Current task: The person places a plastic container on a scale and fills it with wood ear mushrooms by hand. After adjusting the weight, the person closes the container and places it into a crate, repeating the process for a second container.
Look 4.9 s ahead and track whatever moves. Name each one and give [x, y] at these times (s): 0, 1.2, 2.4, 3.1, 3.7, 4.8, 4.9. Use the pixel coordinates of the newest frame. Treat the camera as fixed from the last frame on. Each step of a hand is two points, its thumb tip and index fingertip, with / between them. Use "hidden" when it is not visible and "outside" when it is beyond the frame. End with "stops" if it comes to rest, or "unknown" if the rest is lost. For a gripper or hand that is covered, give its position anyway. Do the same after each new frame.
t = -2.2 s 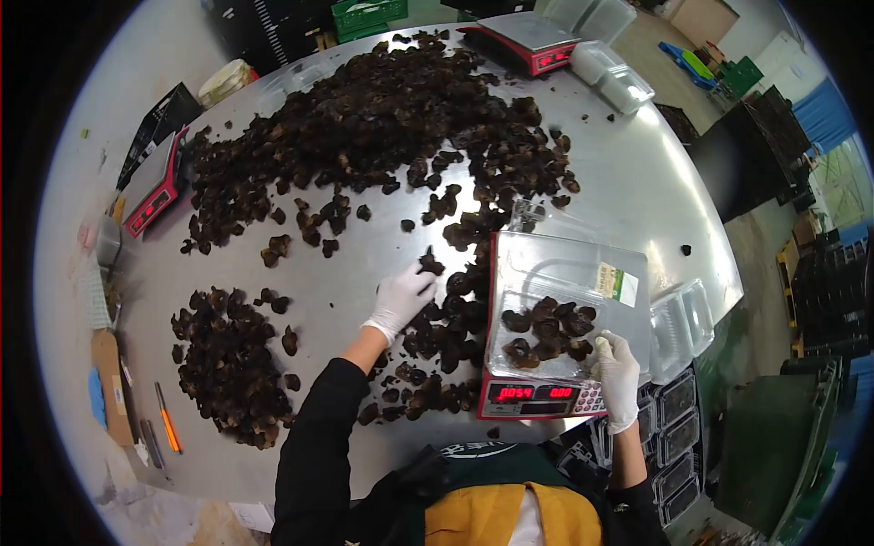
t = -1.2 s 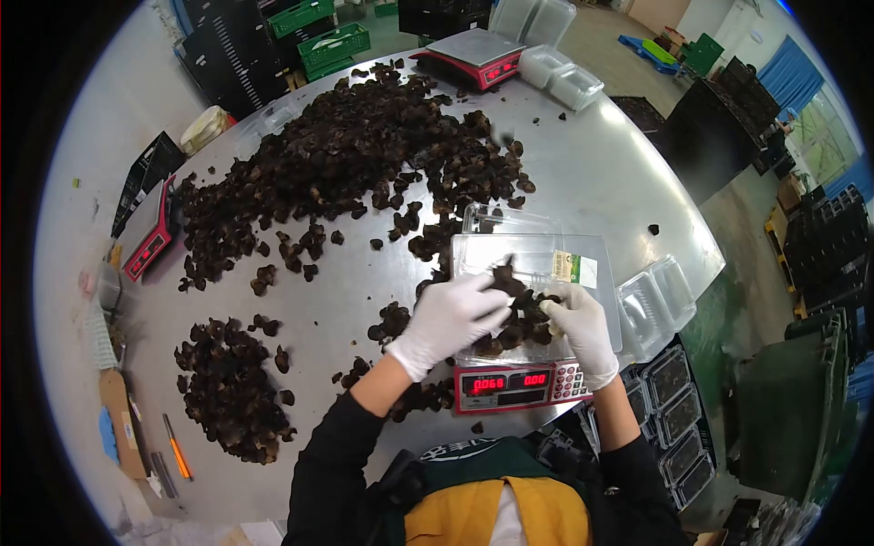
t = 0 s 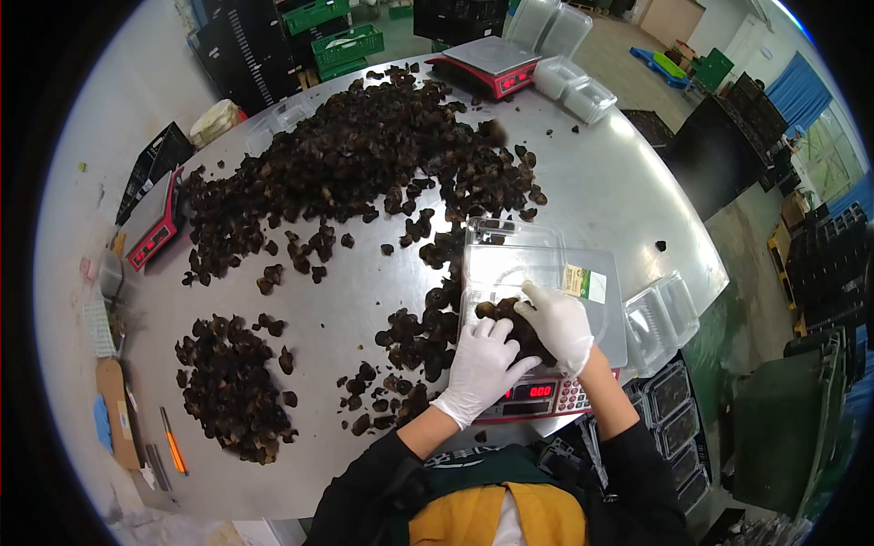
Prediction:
left hand: [528, 358]/[511, 351] [518, 348]/[510, 341] [372, 280]/[361, 259] [348, 261]/[346, 256] [520, 354]/[540, 327] [394, 335]/[395, 327] [394, 327]/[394, 318]
right hand: [523, 303]/[529, 297] [513, 317]/[512, 310] [573, 285]/[570, 284] [589, 344]/[592, 342] [582, 351]/[589, 340] [597, 363]/[590, 368] [597, 364]/[590, 370]

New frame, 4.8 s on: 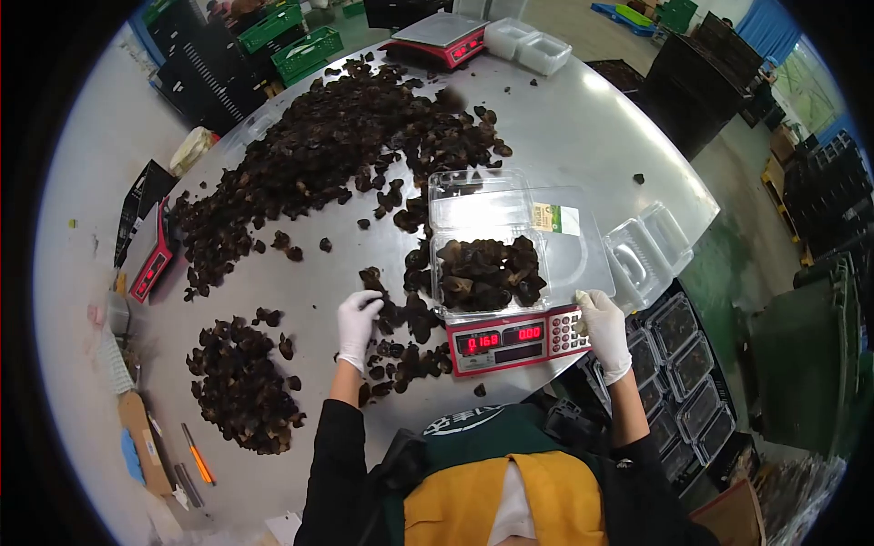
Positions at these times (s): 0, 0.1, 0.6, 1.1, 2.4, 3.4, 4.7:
clear plastic clamshell container: [485, 243] [485, 243] [485, 243] [488, 238] [491, 268] [652, 411] hidden
left hand: [380, 302]/[379, 294] [376, 293]/[376, 285] [444, 244]/[445, 227] [505, 269]/[507, 236] [438, 276]/[430, 262] [546, 379]/[557, 359] [444, 182]/[447, 163]
right hand: [579, 294]/[575, 302] [579, 294]/[575, 304] [491, 260]/[483, 239] [550, 234]/[546, 242] [573, 274]/[541, 306] [702, 413]/[697, 422] [615, 281]/[626, 283]

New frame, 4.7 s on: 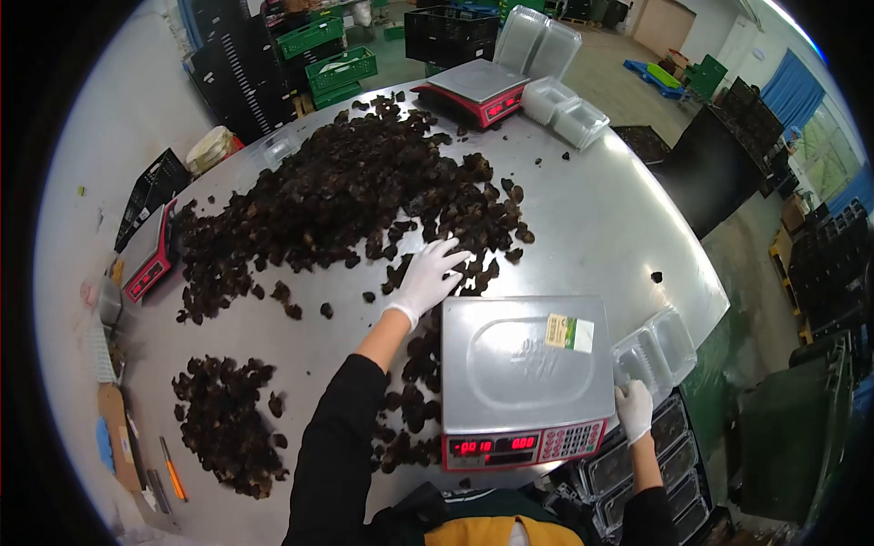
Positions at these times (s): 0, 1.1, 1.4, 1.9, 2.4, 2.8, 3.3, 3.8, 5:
clear plastic clamshell container: [653, 355] [653, 355] [653, 355] [653, 355] [653, 371] [540, 369] [509, 370] [498, 364] [498, 364]
left hand: [461, 275]/[467, 254] [461, 248]/[482, 228] [477, 214]/[498, 207] [347, 303]/[355, 290] [208, 413]/[197, 397] [429, 387]/[428, 362] [328, 390]/[332, 386] [376, 412]/[377, 399] [388, 389]/[386, 378]
right hand: [616, 389]/[627, 392] [619, 394]/[626, 398] [619, 395]/[626, 396] [622, 401]/[626, 400] [646, 384]/[655, 395] [542, 427]/[543, 427] [585, 405]/[600, 392] [564, 404]/[566, 401] [556, 394]/[557, 388]

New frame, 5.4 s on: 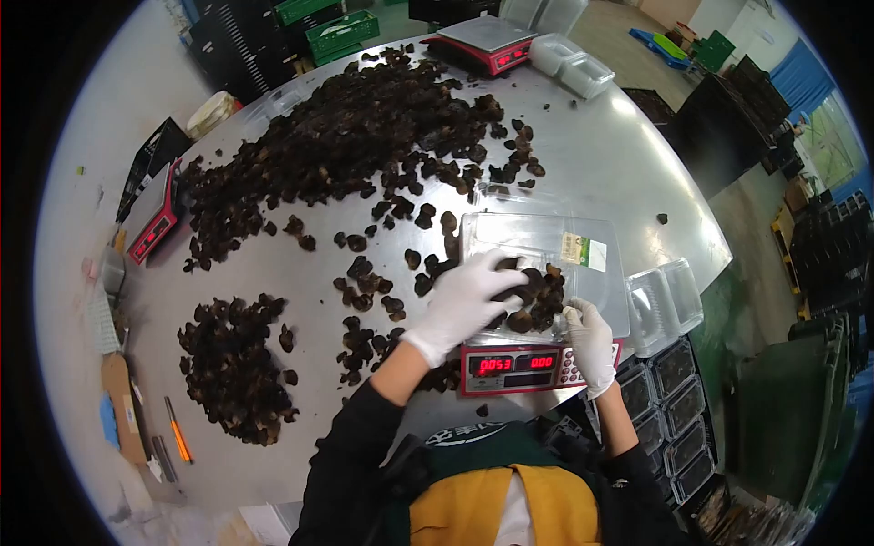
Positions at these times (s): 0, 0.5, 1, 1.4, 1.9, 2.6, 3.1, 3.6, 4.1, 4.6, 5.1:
left hand: [513, 306]/[523, 277] [441, 388]/[434, 345] [401, 311]/[398, 306] [546, 332]/[552, 299] [413, 321]/[408, 292] [529, 310]/[534, 287] [462, 279]/[468, 258] [429, 297]/[421, 259] [421, 264]/[417, 265] [551, 294]/[553, 275] [468, 226]/[464, 198]
right hand: [568, 309]/[571, 300] [575, 318]/[574, 310] [568, 322]/[570, 314] [563, 316]/[562, 310] [564, 318]/[563, 316] [565, 320]/[566, 315] [570, 325]/[572, 318] [590, 322]/[578, 328] [586, 325]/[577, 328] [579, 328]/[570, 336] [588, 321]/[580, 327]

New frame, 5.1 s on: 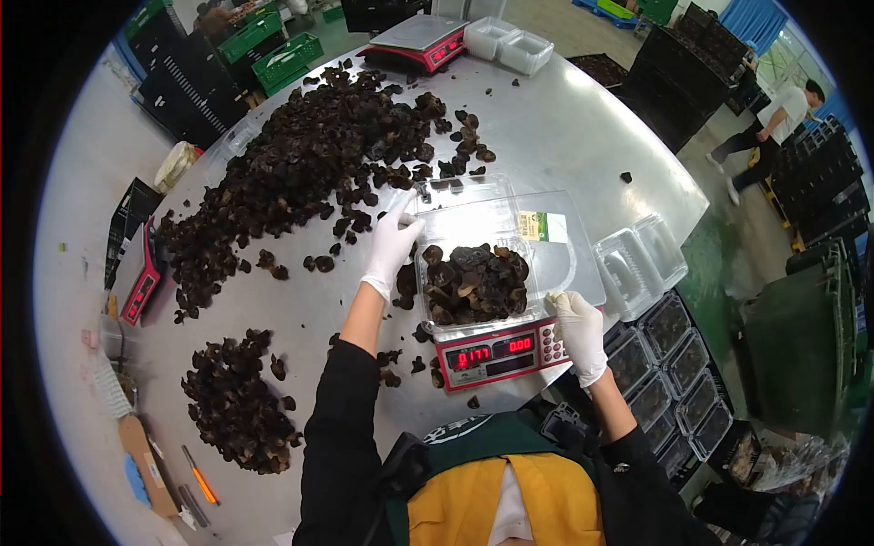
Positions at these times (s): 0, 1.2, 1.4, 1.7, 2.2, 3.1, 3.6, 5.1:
clear plastic clamshell container: [471, 253] [636, 360] [693, 431] [671, 447] hidden hidden hidden hidden
clear plastic clamshell container: [639, 266] [639, 266] [639, 266] [639, 266] [639, 266] [562, 257] [513, 258] [508, 249]
left hand: [419, 226]/[410, 199] [543, 377]/[545, 340] [529, 373]/[539, 353] [531, 379]/[540, 368] [424, 385]/[426, 373] [340, 373]/[336, 370] [388, 397]/[360, 368] [281, 186]/[270, 174]
right hand: [555, 296]/[550, 303] [658, 408]/[658, 404] [678, 454]/[678, 454] [635, 442]/[627, 452] [607, 292]/[616, 290] [564, 306]/[571, 305] [563, 299]/[574, 285] [568, 278]/[566, 281]

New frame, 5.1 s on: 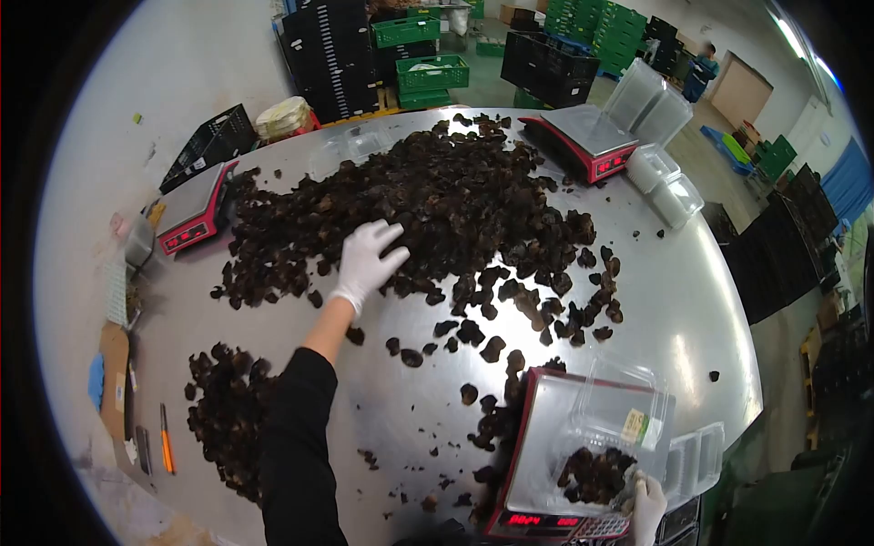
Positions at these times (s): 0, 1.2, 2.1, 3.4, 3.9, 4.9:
handful of wood ear mushrooms: hidden hidden hidden hidden [429, 430] [558, 466]
left hand: [404, 252]/[396, 228] [471, 509]/[477, 486] [442, 423]/[440, 411] [458, 479]/[451, 439] [446, 458]/[447, 443] [439, 497]/[436, 488]
right hand: [638, 481]/[633, 479] [641, 484]/[647, 473] [643, 511]/[643, 501] [636, 486]/[640, 477] [629, 489]/[624, 481] [617, 494]/[615, 484]

